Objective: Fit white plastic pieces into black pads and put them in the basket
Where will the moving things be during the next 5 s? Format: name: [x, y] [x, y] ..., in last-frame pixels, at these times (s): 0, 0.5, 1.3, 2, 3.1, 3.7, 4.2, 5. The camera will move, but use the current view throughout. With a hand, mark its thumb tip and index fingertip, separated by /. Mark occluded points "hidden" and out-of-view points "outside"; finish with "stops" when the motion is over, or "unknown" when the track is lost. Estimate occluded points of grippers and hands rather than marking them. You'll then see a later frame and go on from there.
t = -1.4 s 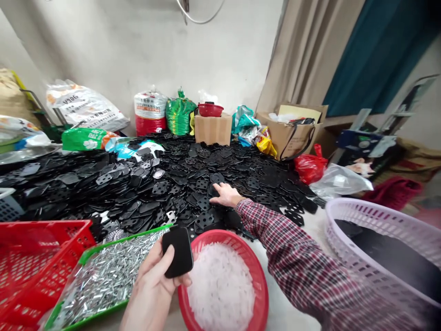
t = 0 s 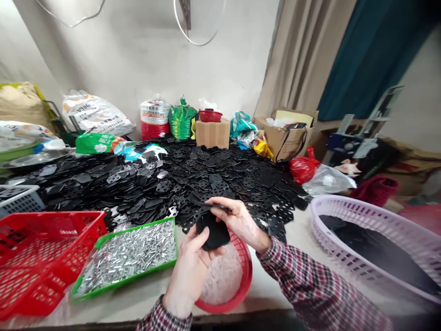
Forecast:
stack of black pads: [212, 231] [205, 235] [189, 242] [188, 247] [190, 241] [186, 248] [194, 252] [196, 257]
left hand: [210, 226]/[211, 217] [210, 236]/[212, 231] [197, 242]/[193, 234] [198, 238]/[197, 233] [204, 253]/[209, 239] [205, 249]/[202, 240] [209, 272]/[206, 270] [211, 263]/[209, 261]
right hand: [213, 207]/[207, 203] [226, 226]/[222, 208] [233, 204]/[226, 196] [218, 207]/[217, 195] [212, 226]/[213, 222] [204, 239]/[200, 228] [197, 263]/[195, 232] [216, 237]/[205, 231]

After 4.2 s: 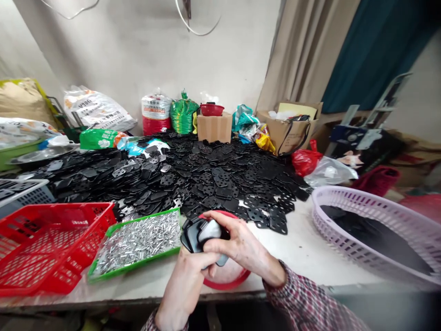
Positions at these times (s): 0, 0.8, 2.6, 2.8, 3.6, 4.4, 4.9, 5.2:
stack of black pads: [201, 236] [204, 241] [205, 244] [206, 245] [186, 243] [191, 239] [191, 242] [200, 249]
black square pad: hidden hidden hidden hidden hidden [235, 193] [236, 208] [229, 245]
left hand: [216, 254]/[213, 252] [217, 246]/[216, 244] [221, 252]/[218, 257] [225, 252]/[223, 247] [200, 245]/[199, 240] [208, 244]/[208, 247] [206, 239]/[207, 238] [207, 245]/[208, 236]
right hand: [205, 246]/[202, 219] [222, 223]/[211, 218] [215, 225]/[214, 234] [213, 224]/[212, 237] [228, 207]/[235, 206] [239, 196]/[235, 189] [241, 195]/[236, 189] [219, 219]/[211, 216]

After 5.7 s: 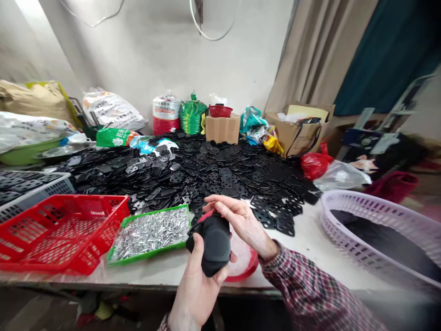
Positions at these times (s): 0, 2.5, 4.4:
stack of black pads: [210, 243] [222, 251] [185, 271]
black square pad: [217, 241] [232, 250] [191, 270]
right hand: [214, 208]/[203, 206] [226, 231]/[223, 222] unknown

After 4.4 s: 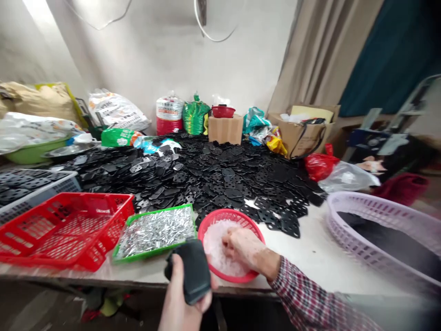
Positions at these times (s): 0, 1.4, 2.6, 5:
stack of black pads: [191, 269] [175, 280] [229, 239] [238, 241]
black square pad: [196, 268] [176, 277] [240, 238] [263, 252]
left hand: [180, 252]/[198, 255] [158, 267]/[192, 266] [246, 245]/[248, 249] [259, 247]/[254, 249]

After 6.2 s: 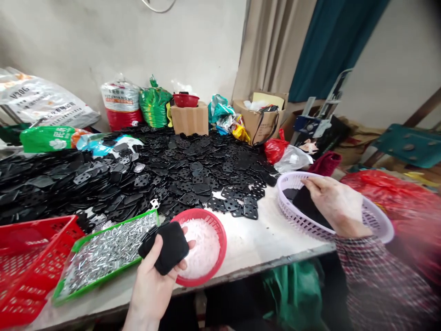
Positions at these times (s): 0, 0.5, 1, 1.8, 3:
stack of black pads: [165, 246] [152, 248] [158, 246] [178, 245] [179, 250]
left hand: [169, 236]/[173, 228] [162, 242]/[152, 228] [169, 244]/[163, 234] [188, 242]/[185, 242] [190, 248]/[187, 247]
right hand: [304, 180]/[303, 179] [219, 211]/[214, 218] unknown

